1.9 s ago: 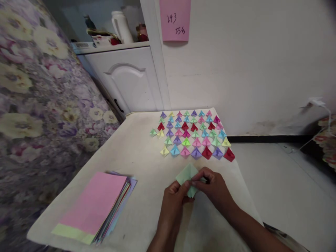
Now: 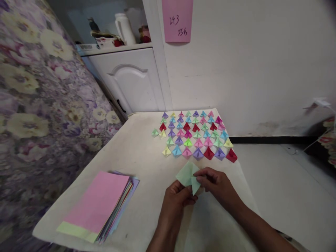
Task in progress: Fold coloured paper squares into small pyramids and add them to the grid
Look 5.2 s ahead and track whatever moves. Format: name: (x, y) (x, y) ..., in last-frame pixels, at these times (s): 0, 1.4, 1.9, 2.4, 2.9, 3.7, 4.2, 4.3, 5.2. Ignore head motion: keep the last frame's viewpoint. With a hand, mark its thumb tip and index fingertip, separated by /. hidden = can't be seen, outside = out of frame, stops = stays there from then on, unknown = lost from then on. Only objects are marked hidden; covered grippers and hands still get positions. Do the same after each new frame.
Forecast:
light green folded paper: (190, 177) (197, 184) (199, 187) (200, 188) (195, 182) (196, 183) (197, 184) (198, 185) (199, 191)
left hand: (195, 186)/(194, 182) (197, 188)/(199, 187) (197, 191)/(200, 198) (195, 191)/(199, 195) (192, 181)/(195, 192) (196, 184)/(197, 179) (199, 187)/(200, 184) (198, 188)/(200, 183) (197, 190)/(191, 184)
right hand: (199, 178)/(195, 177) (201, 177)/(199, 178) (197, 187)/(199, 183) (198, 189)/(195, 174) (196, 185)/(196, 167) (196, 185)/(196, 175) (198, 180)/(197, 178) (200, 177)/(198, 180) (197, 185)/(198, 185)

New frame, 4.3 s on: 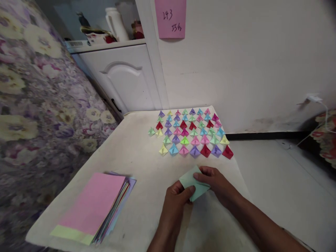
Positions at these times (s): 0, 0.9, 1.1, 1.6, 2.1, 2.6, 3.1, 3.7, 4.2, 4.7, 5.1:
light green folded paper: (194, 183) (195, 189) (195, 190) (189, 187) (188, 184) (190, 189) (189, 185) (185, 181) stops
left hand: (194, 186)/(196, 181) (193, 188)/(187, 182) (193, 189)/(190, 183) (189, 184)/(185, 186) (186, 181)/(185, 186) (181, 177)/(186, 181) (191, 185)/(190, 190) (190, 182)/(190, 183) (187, 181)/(188, 186) (190, 183)/(190, 187) (188, 184)/(190, 190)
right hand: (196, 175)/(195, 178) (193, 183)/(194, 183) (192, 185)/(190, 184) (192, 179)/(191, 181) (189, 180)/(192, 183) (190, 183)/(194, 186) (190, 180)/(195, 184) (191, 178)/(197, 185) (194, 178)/(192, 173) (195, 180)/(194, 180) (194, 183)/(194, 183)

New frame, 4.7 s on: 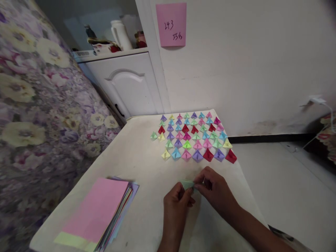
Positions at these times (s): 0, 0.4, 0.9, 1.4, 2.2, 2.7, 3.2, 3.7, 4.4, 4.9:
light green folded paper: (188, 185) (189, 185) (190, 185) (191, 184) (194, 197) (196, 199) (198, 211) (192, 188) (191, 192) (190, 193)
left hand: (193, 188)/(194, 192) (192, 189)/(194, 195) (192, 190)/(195, 186) (188, 188)/(194, 180) (194, 209)/(196, 211) (197, 209)/(200, 211) (195, 201)/(198, 211) (187, 185)/(193, 184) (191, 189)/(197, 192) (190, 189)/(193, 196)
right hand: (198, 185)/(198, 186) (197, 189)/(197, 189) (194, 190)/(193, 190) (194, 193)/(191, 193) (201, 208)/(203, 210) (206, 214)/(200, 214) (206, 225)/(197, 227) (193, 189)/(195, 201) (191, 208)/(185, 201) (188, 201)/(188, 205)

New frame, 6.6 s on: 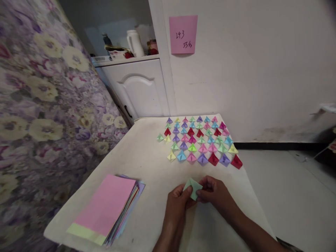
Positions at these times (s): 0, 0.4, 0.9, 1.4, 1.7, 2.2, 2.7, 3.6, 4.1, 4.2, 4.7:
light green folded paper: (193, 188) (192, 188) (193, 187) (199, 190) (201, 189) (202, 184) (197, 190) stops
left hand: (192, 187)/(195, 189) (195, 188)/(195, 190) (197, 189)/(199, 190) (202, 192)/(203, 196) (202, 195)/(201, 207) (201, 194)/(200, 194) (199, 193)/(200, 196) (202, 195)/(201, 199) (204, 198)/(202, 206) (203, 196)/(202, 206) (205, 197)/(204, 204)
right hand: (197, 192)/(200, 189) (197, 195)/(198, 188) (198, 191)/(197, 184) (199, 185)/(203, 188) (201, 181)/(205, 186) (204, 178)/(207, 183) (200, 186)/(203, 189) (200, 188)/(200, 190) (200, 186)/(200, 188) (201, 185)/(200, 183) (199, 187)/(203, 188)

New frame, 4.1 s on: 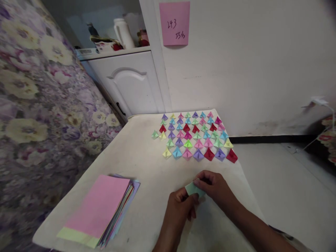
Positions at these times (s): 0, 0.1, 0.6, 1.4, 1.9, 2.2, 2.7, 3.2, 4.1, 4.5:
light green folded paper: (194, 189) (193, 188) (194, 188) (190, 188) (186, 190) stops
left hand: (199, 194)/(198, 202) (198, 193)/(197, 203) (200, 193)/(199, 201) (194, 189)/(197, 192) (188, 192)/(191, 195) (187, 191)/(191, 196) (189, 192)/(192, 197) (189, 193)/(193, 198) (186, 189)/(192, 198) (191, 192)/(192, 193)
right hand: (195, 182)/(196, 184) (196, 182)/(196, 180) (195, 184)/(198, 184) (193, 188)/(193, 189) (194, 194)/(188, 192) (192, 193)/(191, 194) (196, 194)/(196, 192) (197, 198)/(191, 197) (197, 198)/(191, 200) (196, 194)/(197, 191)

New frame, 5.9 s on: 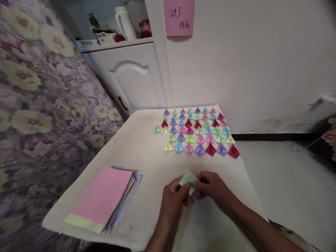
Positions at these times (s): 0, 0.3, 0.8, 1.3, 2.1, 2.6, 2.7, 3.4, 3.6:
light green folded paper: (189, 181) (189, 180) (194, 184) (195, 186) (194, 189) (189, 182) (190, 184) (191, 187) (191, 188)
left hand: (192, 182)/(193, 188) (193, 182)/(194, 185) (197, 188)/(198, 191) (196, 187)/(195, 190) (195, 188)/(190, 185) (191, 182)/(189, 183) (188, 180)/(189, 183) stops

